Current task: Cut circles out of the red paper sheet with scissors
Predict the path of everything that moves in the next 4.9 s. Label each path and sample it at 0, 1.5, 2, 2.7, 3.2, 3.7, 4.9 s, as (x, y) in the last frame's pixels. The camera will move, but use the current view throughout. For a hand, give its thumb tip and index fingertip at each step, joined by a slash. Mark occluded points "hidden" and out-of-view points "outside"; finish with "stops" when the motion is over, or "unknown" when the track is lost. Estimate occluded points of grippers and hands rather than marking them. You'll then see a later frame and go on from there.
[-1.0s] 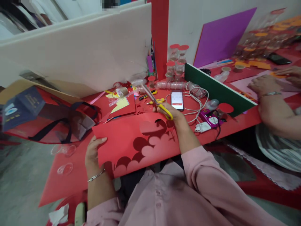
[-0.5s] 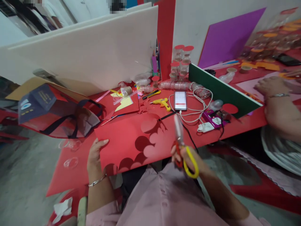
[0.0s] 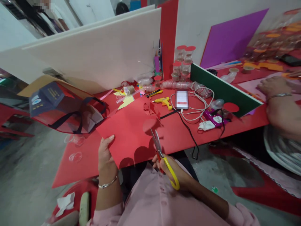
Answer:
yellow-handled scissors: (163, 160) hidden hidden (172, 157) (166, 153) (166, 150) (164, 151)
red paper sheet with cutouts: (131, 133) (148, 152) (149, 142) (134, 122) (128, 125) stops
left hand: (115, 136)/(112, 133) (139, 146)/(139, 139) (142, 135)/(140, 130) (127, 125)/(121, 121) (126, 134)/(118, 132) (128, 136)/(120, 134) (135, 136)/(129, 135)

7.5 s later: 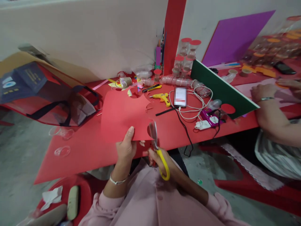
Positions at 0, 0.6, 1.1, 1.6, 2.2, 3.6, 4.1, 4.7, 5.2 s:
red paper sheet with cutouts: (125, 117) (128, 122) (123, 124) (121, 122) (121, 122) hidden (122, 125) stops
left hand: (133, 126)/(134, 128) (136, 131)/(136, 134) (134, 133)/(136, 136) (134, 135)/(131, 134) (134, 135)/(132, 133) unknown
right hand: (150, 149)/(151, 158) (141, 156)/(141, 153) (140, 154)/(140, 152) (141, 155)/(147, 157) (141, 154)/(142, 155) (138, 150)/(139, 153) stops

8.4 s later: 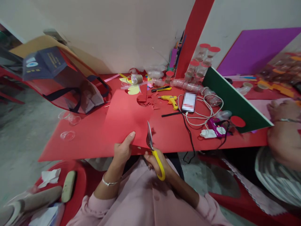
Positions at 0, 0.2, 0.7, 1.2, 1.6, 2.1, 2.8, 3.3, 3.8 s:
left hand: (134, 131)/(129, 126) (135, 133)/(131, 127) (135, 134)/(132, 127) (135, 134)/(132, 128) (134, 134)/(131, 127) (134, 135)/(130, 127) (133, 135)/(131, 131) (129, 137)/(128, 137) (136, 134)/(137, 133)
right hand: (143, 154)/(146, 157) (143, 154)/(145, 156) (143, 154)/(144, 154) (143, 154)/(144, 155) (144, 156)/(145, 157) (143, 156)/(145, 156) (143, 158)/(145, 158) (143, 159)/(144, 158) (138, 154)/(139, 156)

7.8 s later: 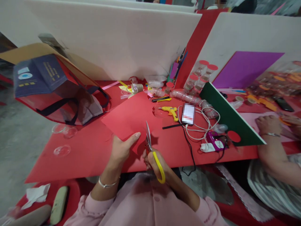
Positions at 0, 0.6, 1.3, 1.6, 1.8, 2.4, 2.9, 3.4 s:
left hand: (139, 133)/(134, 130) (137, 134)/(133, 129) (136, 134)/(133, 129) (137, 136)/(133, 130) (137, 136)/(133, 130) (136, 138)/(132, 131) (135, 139)/(131, 135) (134, 140)/(132, 136)
right hand: (147, 152)/(149, 162) (148, 154)/(147, 162) (149, 155)/(149, 164) (148, 156)/(148, 163) (148, 156)/(149, 164) (149, 158)/(150, 166) (149, 159)/(151, 167) (150, 160)/(152, 168)

